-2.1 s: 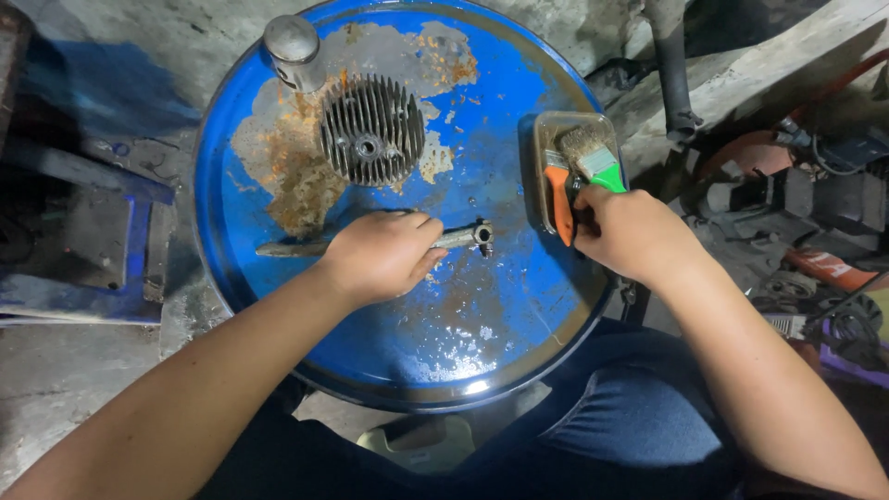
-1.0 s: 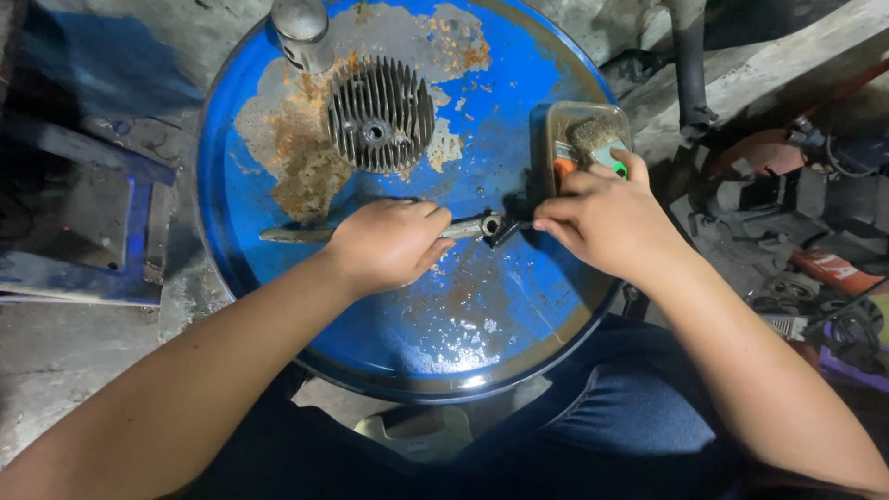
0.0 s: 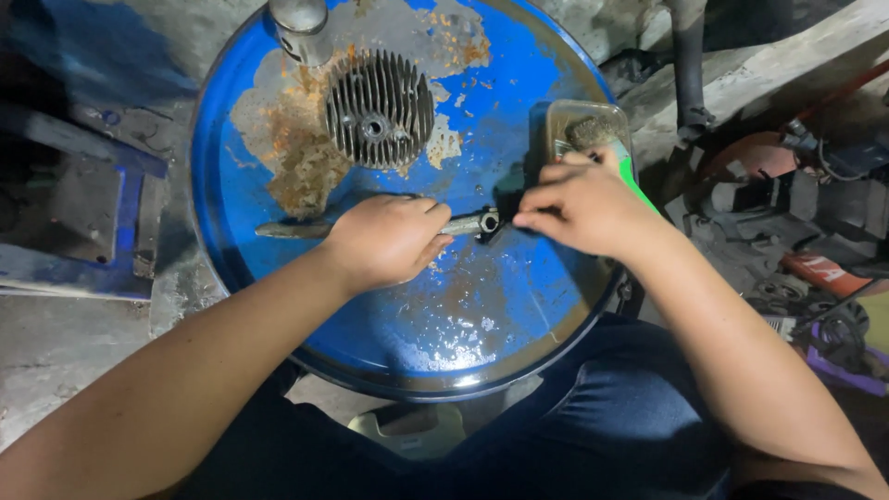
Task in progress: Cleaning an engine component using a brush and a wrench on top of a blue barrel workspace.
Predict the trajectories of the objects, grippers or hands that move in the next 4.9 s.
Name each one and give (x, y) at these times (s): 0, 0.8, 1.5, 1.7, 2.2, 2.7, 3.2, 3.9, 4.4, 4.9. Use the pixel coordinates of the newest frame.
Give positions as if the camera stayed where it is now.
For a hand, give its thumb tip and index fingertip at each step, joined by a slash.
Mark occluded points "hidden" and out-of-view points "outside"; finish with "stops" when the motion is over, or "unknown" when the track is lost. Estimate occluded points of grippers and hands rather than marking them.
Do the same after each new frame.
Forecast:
right hand: (518, 225)/(530, 217) (512, 210)/(523, 198) (506, 218)/(506, 204) (505, 210)/(508, 200) (506, 228)/(506, 219) (504, 230)/(510, 217) (504, 209)/(516, 197) (501, 223)/(511, 209) (497, 218)/(509, 206) (504, 235)/(511, 220)

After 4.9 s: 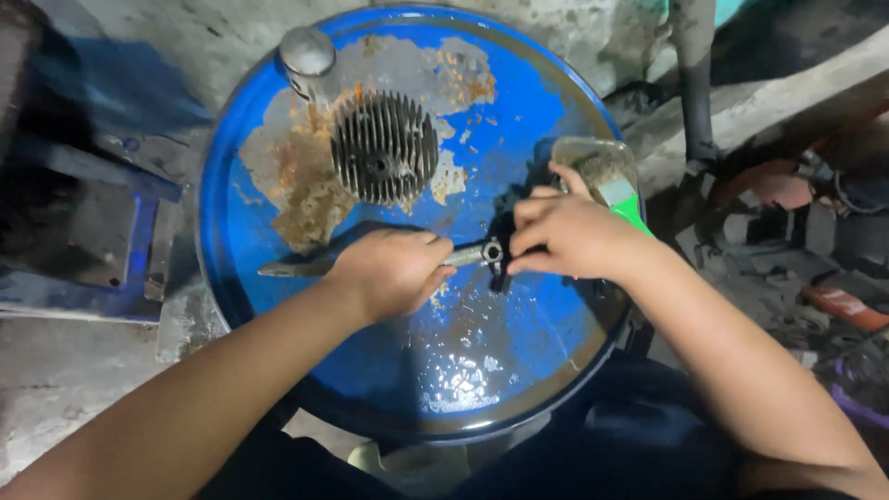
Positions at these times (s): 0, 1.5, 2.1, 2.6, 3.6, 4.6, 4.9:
small black wire brush: (501, 269) (504, 253) (505, 246) (506, 248) (506, 248) (500, 265) (501, 265)
right hand: (509, 272)/(517, 258) (511, 253)/(524, 239) (510, 245)/(525, 231) (511, 245)/(528, 231) (513, 249)/(527, 235) (510, 265)/(520, 250) (510, 263)/(519, 248)

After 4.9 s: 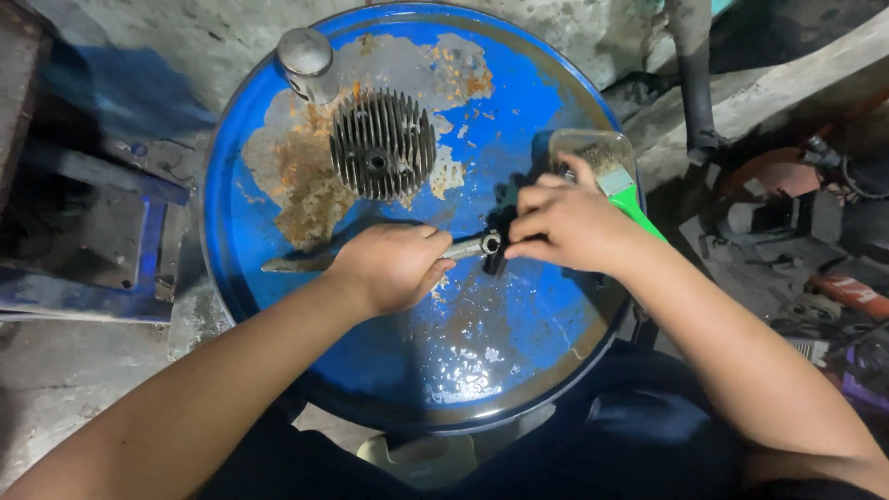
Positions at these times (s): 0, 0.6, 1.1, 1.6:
small black wire brush: (499, 257) (503, 250) (507, 235) (497, 258)
right hand: (508, 255)/(516, 240) (508, 249)/(525, 237) (512, 228)/(526, 217) (503, 252)/(514, 242)

